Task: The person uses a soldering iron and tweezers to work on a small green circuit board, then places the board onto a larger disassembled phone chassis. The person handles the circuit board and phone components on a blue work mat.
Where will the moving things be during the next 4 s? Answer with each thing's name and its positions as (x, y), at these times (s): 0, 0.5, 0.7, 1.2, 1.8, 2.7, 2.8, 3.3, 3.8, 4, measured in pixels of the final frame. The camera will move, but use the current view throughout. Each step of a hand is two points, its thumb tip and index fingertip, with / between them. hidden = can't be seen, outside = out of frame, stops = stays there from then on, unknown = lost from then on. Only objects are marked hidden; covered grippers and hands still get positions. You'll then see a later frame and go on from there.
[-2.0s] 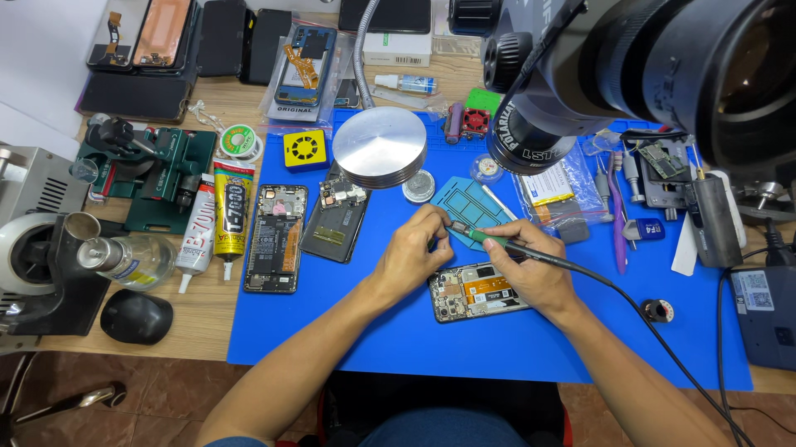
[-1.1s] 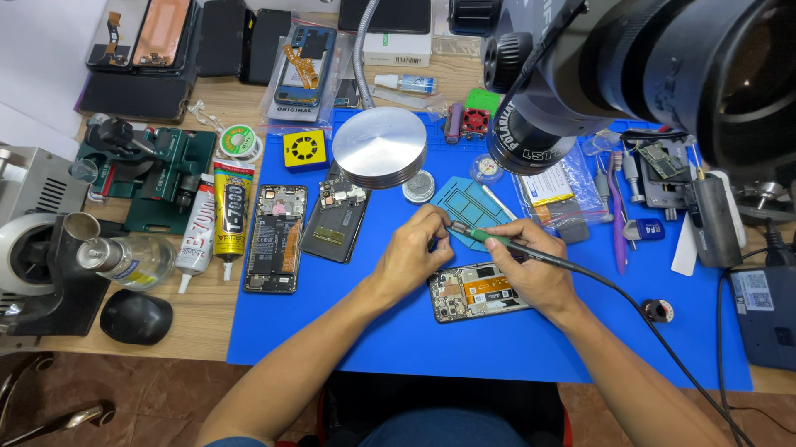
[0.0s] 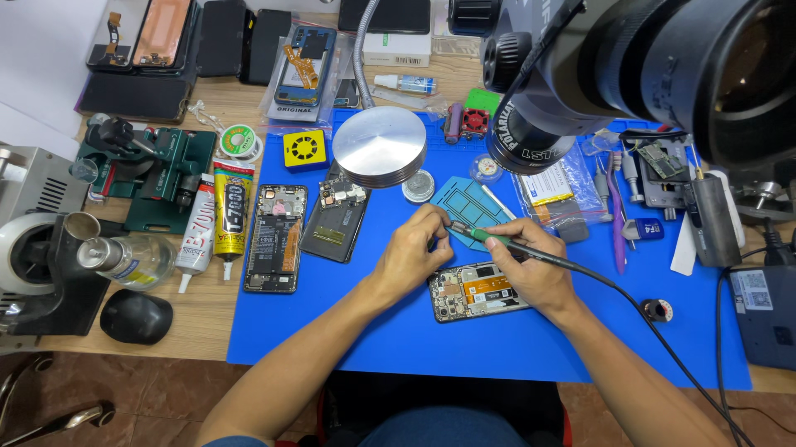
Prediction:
soldering iron with green grip: (505, 243) (506, 244) (507, 244) (525, 238) (520, 246) (508, 239) (504, 238) stops
left hand: (444, 242)/(440, 242) (444, 242)/(440, 242) (450, 243)/(448, 236) (437, 253)/(442, 216) (446, 251)/(444, 214) (446, 238)/(445, 209) (449, 241)/(450, 213) (452, 242)/(457, 217) (459, 235)/(461, 227) (459, 235)/(460, 228)
right hand: (491, 239)/(490, 233) (491, 239)/(490, 233) (492, 237)/(491, 232) (510, 229)/(507, 223) (483, 238)/(485, 214) (478, 237)/(478, 217) (476, 239)/(475, 219) (473, 234)/(470, 219) stops

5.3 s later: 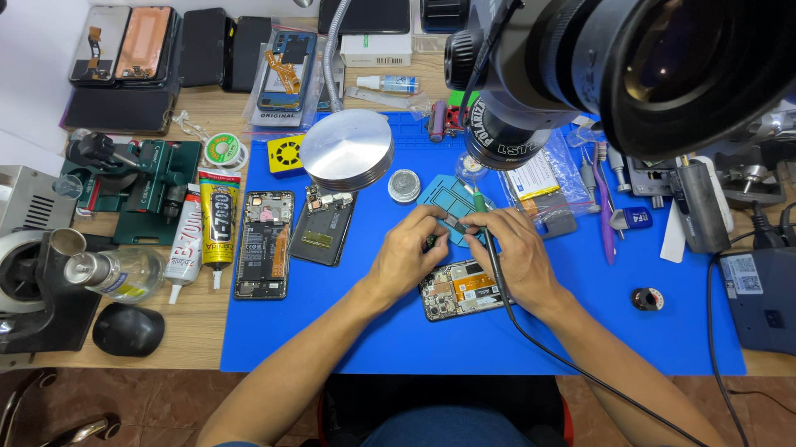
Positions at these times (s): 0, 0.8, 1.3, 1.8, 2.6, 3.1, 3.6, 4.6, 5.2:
soldering iron with green grip: (489, 237) (488, 240) (520, 232) (505, 249) (503, 249) (500, 247) (498, 254) stops
right hand: (468, 235)/(464, 222) (467, 237)/(461, 225) (514, 234)/(499, 212) (491, 245)/(499, 239) (488, 242)/(493, 238) (483, 241)/(491, 233) (479, 244)/(487, 236) (482, 249)/(492, 249) (481, 248)/(489, 249)

